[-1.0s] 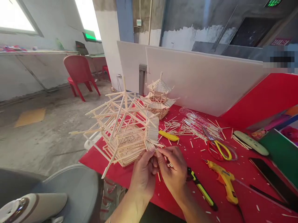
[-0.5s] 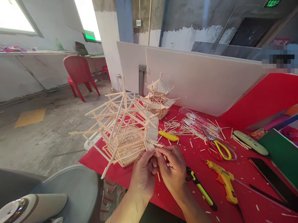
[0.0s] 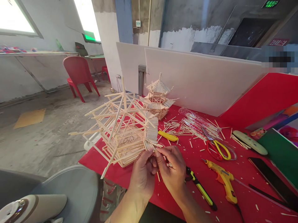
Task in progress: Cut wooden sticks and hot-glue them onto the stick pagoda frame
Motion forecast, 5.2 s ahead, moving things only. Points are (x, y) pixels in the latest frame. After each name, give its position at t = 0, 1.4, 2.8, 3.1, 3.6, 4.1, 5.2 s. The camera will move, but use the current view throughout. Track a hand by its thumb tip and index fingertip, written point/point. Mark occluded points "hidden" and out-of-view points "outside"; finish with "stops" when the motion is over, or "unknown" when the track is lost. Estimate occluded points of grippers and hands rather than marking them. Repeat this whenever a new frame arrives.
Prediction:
left hand: (154, 149)/(152, 155) (166, 168)/(164, 180) (168, 177)/(166, 181) (157, 166)/(153, 173) (167, 176)/(170, 177) (156, 167)/(159, 162) (169, 165)/(172, 161)
right hand: (159, 154)/(157, 150) (178, 190)/(167, 175) (175, 194)/(164, 178) (167, 178)/(166, 181) (165, 177)/(164, 180) (192, 171)/(189, 169) (176, 163)/(175, 163)

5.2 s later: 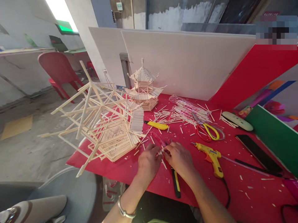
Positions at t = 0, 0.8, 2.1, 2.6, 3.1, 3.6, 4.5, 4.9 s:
short wooden stick: (162, 151) (161, 150) (157, 149) (154, 147) stops
left hand: (159, 154)/(162, 150) (158, 151)/(159, 151) (158, 149)/(156, 153) (156, 146)/(153, 148) (156, 147)/(155, 148) (156, 147)/(156, 147) (153, 146)/(152, 147) (155, 149)/(154, 148)
right hand: (166, 151)/(165, 151) (163, 151)/(163, 151) (162, 149)/(160, 149) (158, 151)/(153, 148) (160, 150)/(155, 146) (160, 149)/(158, 148) (160, 146)/(157, 148) (157, 148)/(154, 150)

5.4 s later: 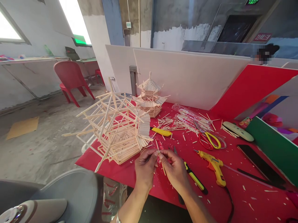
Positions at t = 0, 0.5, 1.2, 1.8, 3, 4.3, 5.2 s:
short wooden stick: (159, 152) (158, 152) (159, 154) (171, 151) (160, 155) (154, 156) (153, 153)
left hand: (159, 152)/(158, 152) (158, 153)/(158, 151) (157, 155)/(160, 152) (162, 157)/(161, 154) (160, 156)/(158, 157) (154, 153)/(154, 158) (155, 156)/(151, 153)
right hand: (160, 154)/(157, 153) (161, 153)/(158, 154) (162, 152)/(160, 153) (173, 151)/(173, 155) (162, 156)/(160, 157) (157, 156)/(155, 158) (217, 172)/(218, 173)

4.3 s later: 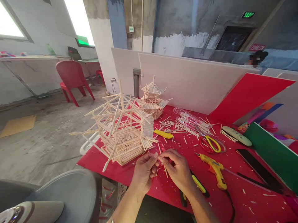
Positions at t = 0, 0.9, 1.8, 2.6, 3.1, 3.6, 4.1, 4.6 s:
yellow hot glue gun: (215, 167) (215, 166) (209, 157) (183, 157) (178, 158) (174, 159) stops
short wooden stick: (158, 157) (158, 154) (157, 148) (157, 148) (155, 149) stops
left hand: (158, 154)/(158, 159) (160, 157)/(155, 154) (160, 150)/(157, 151) (160, 150)/(158, 152) (158, 151)/(157, 154) (156, 152)/(156, 153) stops
right hand: (161, 157)/(159, 159) (217, 175)/(219, 177) (200, 165)/(201, 161) (175, 164)/(180, 157) (174, 156)/(179, 153) (175, 157)/(178, 153) stops

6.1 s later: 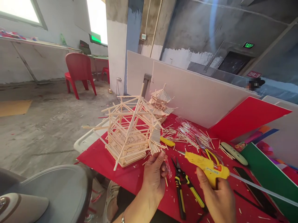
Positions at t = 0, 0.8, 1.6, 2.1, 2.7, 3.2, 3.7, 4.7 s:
yellow hot glue gun: (211, 169) (217, 183) stops
short wooden stick: (162, 151) (163, 153) (164, 161) (167, 160) (163, 158) (162, 152) (161, 148) (159, 149)
left hand: (165, 153)/(162, 154) (167, 155)/(163, 157) (164, 160)/(163, 169) (169, 160)/(165, 161) (163, 157)/(160, 159) (160, 156)/(159, 157) (158, 156)/(158, 158) (154, 155)/(156, 155)
right hand: (198, 171)/(203, 172) (189, 172)/(185, 169) (170, 166)/(164, 160) (170, 165)/(168, 164) (166, 162)/(163, 164) (166, 157)/(164, 157) (165, 152)/(162, 154) (162, 150)/(159, 152)

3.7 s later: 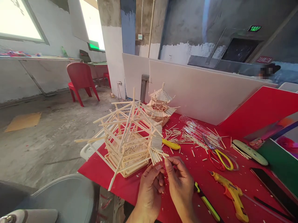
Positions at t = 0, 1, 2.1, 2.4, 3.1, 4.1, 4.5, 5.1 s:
left hand: (160, 166)/(161, 167) (156, 165)/(158, 164) (157, 166)/(157, 164) (155, 166)/(157, 168) (155, 165)/(155, 171) (155, 166)/(154, 170) (155, 165)/(154, 169) (156, 166)/(156, 171)

